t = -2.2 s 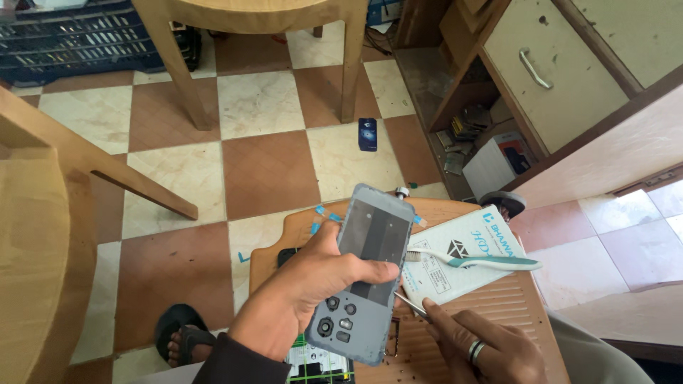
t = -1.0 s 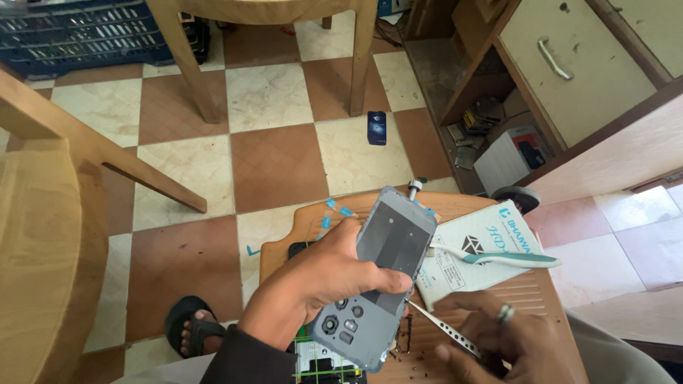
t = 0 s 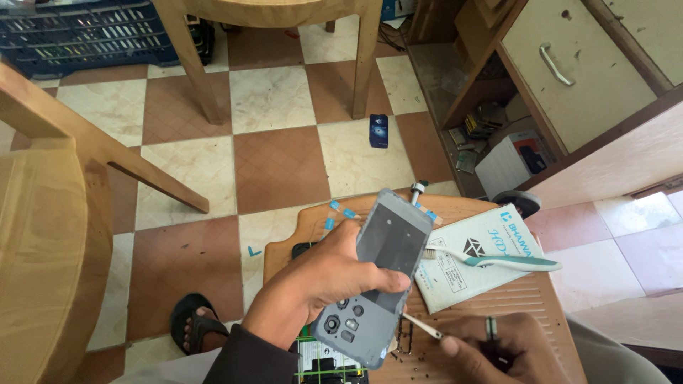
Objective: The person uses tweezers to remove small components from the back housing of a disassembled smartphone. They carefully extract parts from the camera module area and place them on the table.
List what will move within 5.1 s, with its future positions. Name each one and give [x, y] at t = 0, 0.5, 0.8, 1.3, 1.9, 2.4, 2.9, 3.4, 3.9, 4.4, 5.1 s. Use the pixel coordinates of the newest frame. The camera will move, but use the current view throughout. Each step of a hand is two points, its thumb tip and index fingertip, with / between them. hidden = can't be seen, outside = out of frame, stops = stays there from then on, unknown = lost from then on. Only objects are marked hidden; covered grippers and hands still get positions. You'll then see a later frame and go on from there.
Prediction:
gray smartphone back housing: [374, 277] [367, 286] [374, 281] [387, 279] [387, 279] [387, 279] [381, 278] [371, 276] [373, 282] [382, 277] [398, 283]
metal tweezers: [443, 337] [467, 304] [465, 303] [460, 320] [483, 334] [503, 283] [475, 310] [450, 317] [447, 310] [442, 310] [437, 307]
left hand: [402, 281]/[397, 257] [386, 305]/[362, 262] [377, 310]/[363, 261] [416, 306]/[410, 302] [370, 231]/[363, 242] [427, 336]/[424, 299] [412, 294]/[399, 238] [399, 248]/[387, 211] [402, 251]/[406, 232] [414, 259]/[413, 223] [411, 262]/[410, 228]
right hand: [445, 343]/[444, 343] [467, 311]/[466, 300] [468, 311]/[470, 304] [465, 329]/[460, 315] [486, 339]/[490, 339] [508, 295]/[505, 287] [472, 317]/[474, 296] [458, 331]/[445, 294] [457, 329]/[438, 298] [453, 330]/[443, 299] [445, 329]/[442, 298]

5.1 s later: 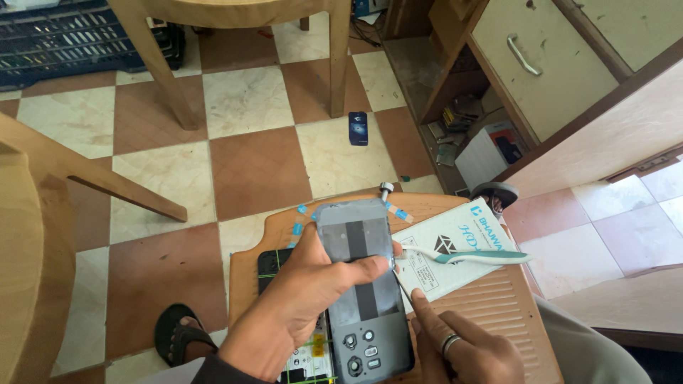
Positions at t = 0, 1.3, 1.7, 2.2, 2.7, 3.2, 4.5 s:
gray smartphone back housing: [364, 288] [337, 297] [334, 302] stops
metal tweezers: [415, 306] [421, 308] [426, 311] [423, 325] [423, 314] [422, 311] [429, 328]
left hand: [382, 263]/[382, 228] [374, 272]/[365, 249] [375, 282]/[381, 264] [373, 284]/[379, 266] [371, 282]/[370, 257] [368, 274]/[362, 248] [372, 293]/[377, 265]
right hand: [424, 327]/[419, 297] [433, 322]/[416, 295] [456, 336]/[418, 297] [422, 344]/[417, 314] [439, 334]/[419, 302] [437, 331]/[426, 294] [427, 336]/[431, 318]

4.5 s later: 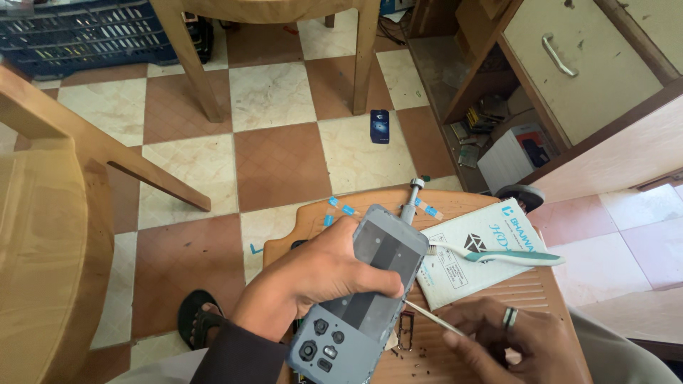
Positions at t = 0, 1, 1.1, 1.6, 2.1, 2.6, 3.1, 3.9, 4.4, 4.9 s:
gray smartphone back housing: [359, 295] [359, 295] [358, 294] [361, 294] [362, 288] [380, 307] [385, 310] stops
metal tweezers: [450, 327] [451, 326] [447, 322] [448, 320] [468, 297] [459, 298] [463, 297] [485, 286] [467, 300] [481, 284]
left hand: [399, 288]/[403, 262] [400, 287]/[403, 258] [399, 285]/[400, 261] [403, 282]/[404, 259] [393, 296]/[377, 264] [406, 284]/[419, 243] [411, 274]/[406, 275] [375, 259]/[369, 263] [422, 271]/[425, 267] [398, 257]/[386, 250]
right hand: [448, 336]/[453, 318] [446, 340]/[451, 330] [443, 333]/[439, 320] [446, 327]/[446, 319] [468, 305]/[464, 290] [460, 306]/[455, 281] [468, 308]/[458, 280] [493, 295]/[488, 276] [471, 310]/[463, 287] [490, 296]/[484, 275]

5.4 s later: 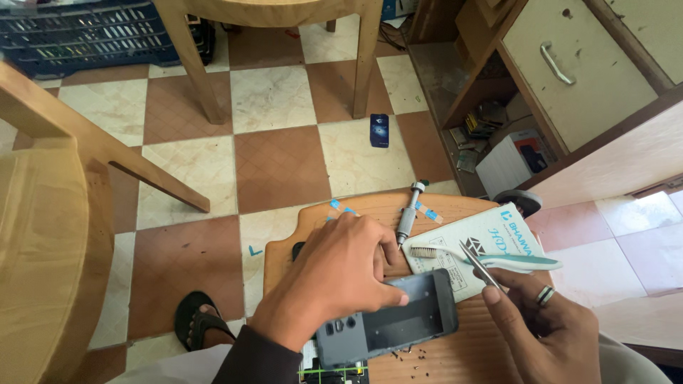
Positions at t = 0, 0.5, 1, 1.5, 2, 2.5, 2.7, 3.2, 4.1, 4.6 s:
gray smartphone back housing: [384, 318] [397, 272] [414, 285] [410, 282] [413, 286] [367, 257] [365, 272] [439, 312] [426, 314] [415, 306]
metal tweezers: [491, 282] [490, 281] [476, 289] [457, 302] [459, 296] [496, 283] [452, 300] hidden hidden hidden
left hand: [398, 301]/[382, 274] [397, 236]/[395, 246] [435, 273]/[446, 237] [426, 265]/[431, 226] [451, 284]/[454, 240] [398, 247]/[389, 234] [398, 267]/[380, 254] [460, 312]/[417, 278] [455, 266]/[409, 264] [440, 258]/[388, 265]
right hand: [491, 291]/[491, 279] [494, 295]/[488, 275] [472, 307]/[475, 274] [462, 314]/[454, 278] [463, 318]/[456, 280] [493, 294]/[504, 261] [455, 311]/[460, 294] [485, 286]/[465, 276] [481, 255]/[475, 264] [473, 250]/[469, 256]

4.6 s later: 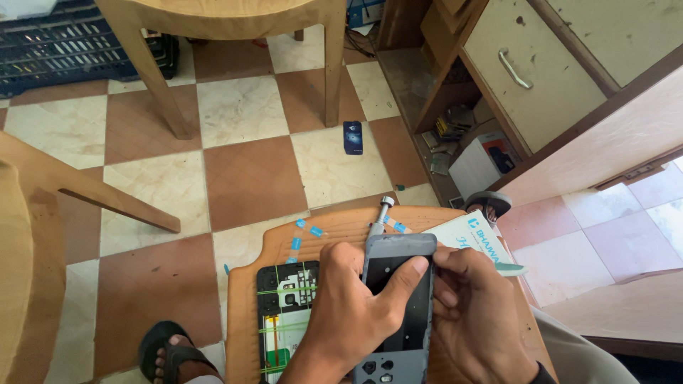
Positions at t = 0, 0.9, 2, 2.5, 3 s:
left hand: [416, 268]/[366, 277] [417, 270]/[369, 286] [419, 270]/[380, 281] [412, 275]/[370, 293] [411, 278]/[362, 297]
right hand: [450, 258]/[446, 265] [452, 278]/[434, 272] [452, 273]/[435, 270] [449, 280]/[451, 274] [445, 285]/[434, 276]

